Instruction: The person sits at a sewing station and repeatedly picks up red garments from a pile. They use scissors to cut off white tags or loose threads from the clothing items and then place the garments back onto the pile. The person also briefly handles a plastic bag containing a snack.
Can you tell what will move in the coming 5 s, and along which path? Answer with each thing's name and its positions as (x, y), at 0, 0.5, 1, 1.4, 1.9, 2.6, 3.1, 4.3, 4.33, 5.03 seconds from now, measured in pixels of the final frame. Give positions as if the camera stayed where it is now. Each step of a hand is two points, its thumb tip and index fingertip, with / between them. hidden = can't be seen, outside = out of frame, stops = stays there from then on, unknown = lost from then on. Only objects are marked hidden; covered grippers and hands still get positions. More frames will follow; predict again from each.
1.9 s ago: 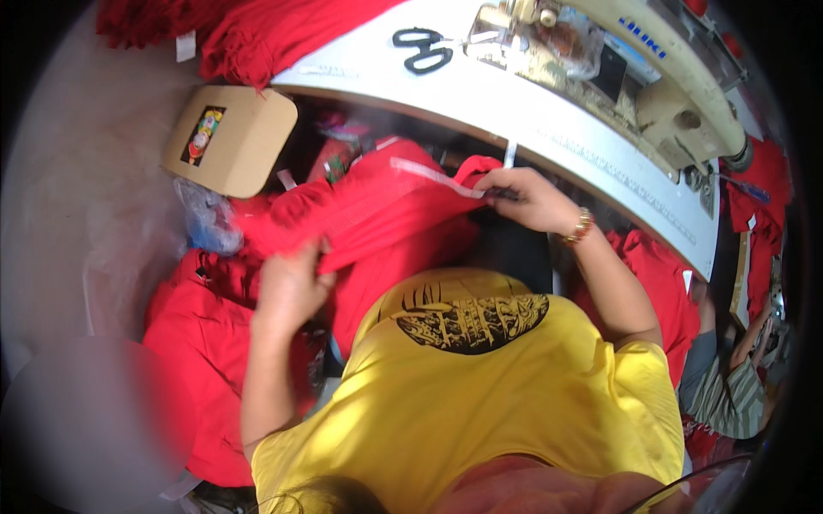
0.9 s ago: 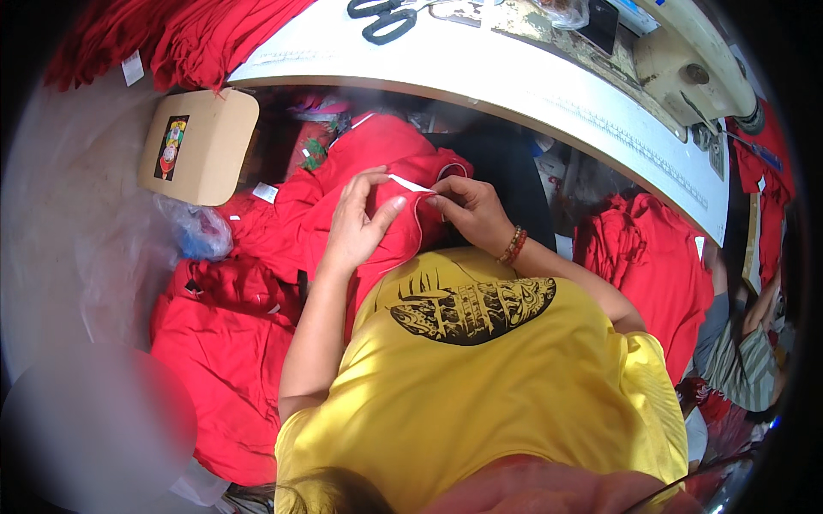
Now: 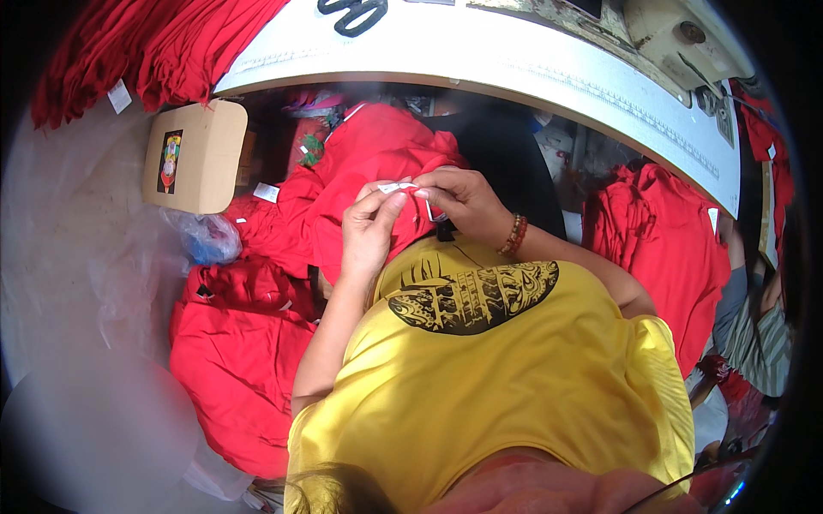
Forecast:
red shirt with white neck tape: (392, 180) (390, 177) (391, 183) (388, 219) (388, 218) (391, 209) (397, 211) (374, 214) (373, 214) (399, 200)
left hand: (392, 194)/(395, 182) (397, 199)/(399, 191) (404, 216)/(406, 207) (392, 202)/(394, 193) (389, 185)/(389, 178) (394, 194)/(386, 180) (387, 198)/(376, 185) (349, 166)/(343, 164) (347, 161)/(340, 161) (393, 167)/(389, 164)
right hand: (421, 195)/(414, 191) (431, 176)/(427, 176) (435, 164)/(435, 163) (408, 196)/(391, 170) (419, 174)/(411, 163) (410, 189)/(399, 183) (410, 191)/(400, 184) (407, 187)/(405, 164) (411, 176)/(410, 158) (420, 185)/(404, 136)

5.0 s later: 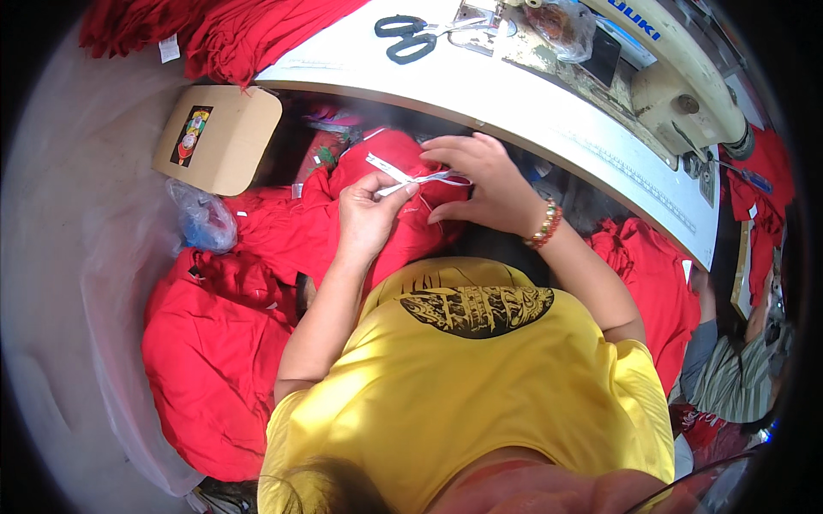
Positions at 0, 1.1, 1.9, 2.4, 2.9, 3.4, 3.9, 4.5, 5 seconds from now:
red shirt with white neck tape: (411, 218) (413, 219) (415, 216) (421, 213) (396, 212) (406, 218) (416, 207) stops
black-handled scissors: (422, 35) (422, 35) (422, 35) (422, 35) (431, 30) (389, 102) (401, 218) (405, 220) (376, 93)
left hand: (409, 188)/(406, 185) (410, 183)/(405, 176) (426, 174)/(413, 156) (427, 172)/(413, 151) (405, 50)/(398, 28) (355, 125)/(354, 118) (371, 253)/(374, 238) (374, 254)/(382, 236) (357, 112)/(351, 103)
right hand: (435, 207)/(431, 160) (431, 186)/(425, 170) (439, 184)/(439, 175) (441, 182)/(443, 180) (448, 178)/(443, 177) (462, 176)/(451, 178) (450, 179)/(442, 179) (439, 194)/(437, 198) (435, 217)/(449, 187)

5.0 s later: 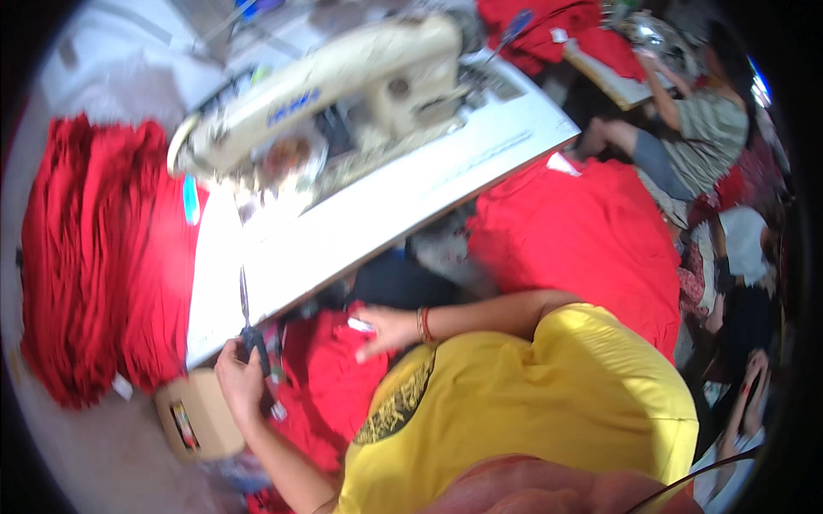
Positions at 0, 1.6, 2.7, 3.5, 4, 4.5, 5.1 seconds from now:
red shirt with white neck tape: (341, 366) (193, 424) hidden hidden hidden hidden hidden
black-handled scissors: (249, 328) hidden (226, 268) stops
red shirt with white neck tape: hidden hidden outside outside hidden (315, 427) (299, 401)
right hand: (360, 360)/(353, 328) (141, 363)/(103, 320) (362, 327)/(351, 327) (388, 320)/(378, 318) (338, 329)/(330, 328) (366, 356)/(351, 357) (343, 332)/(320, 329)

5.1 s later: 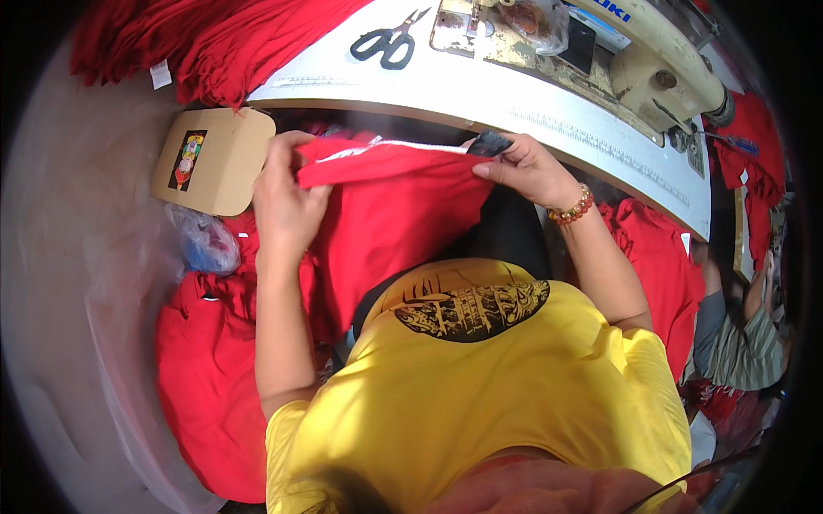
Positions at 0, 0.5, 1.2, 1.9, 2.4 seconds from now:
red shirt with white neck tape: (386, 206) (395, 224) (423, 217) (412, 206) (399, 223)
left hand: (328, 174)/(317, 138) (368, 206)/(367, 185) (435, 194)/(438, 177) (432, 251)/(437, 240) (405, 216)/(400, 194)
right hand: (478, 181)/(456, 161) (413, 227)/(414, 223) (442, 194)/(435, 186) (476, 193)/(473, 202) (418, 201)/(417, 198)

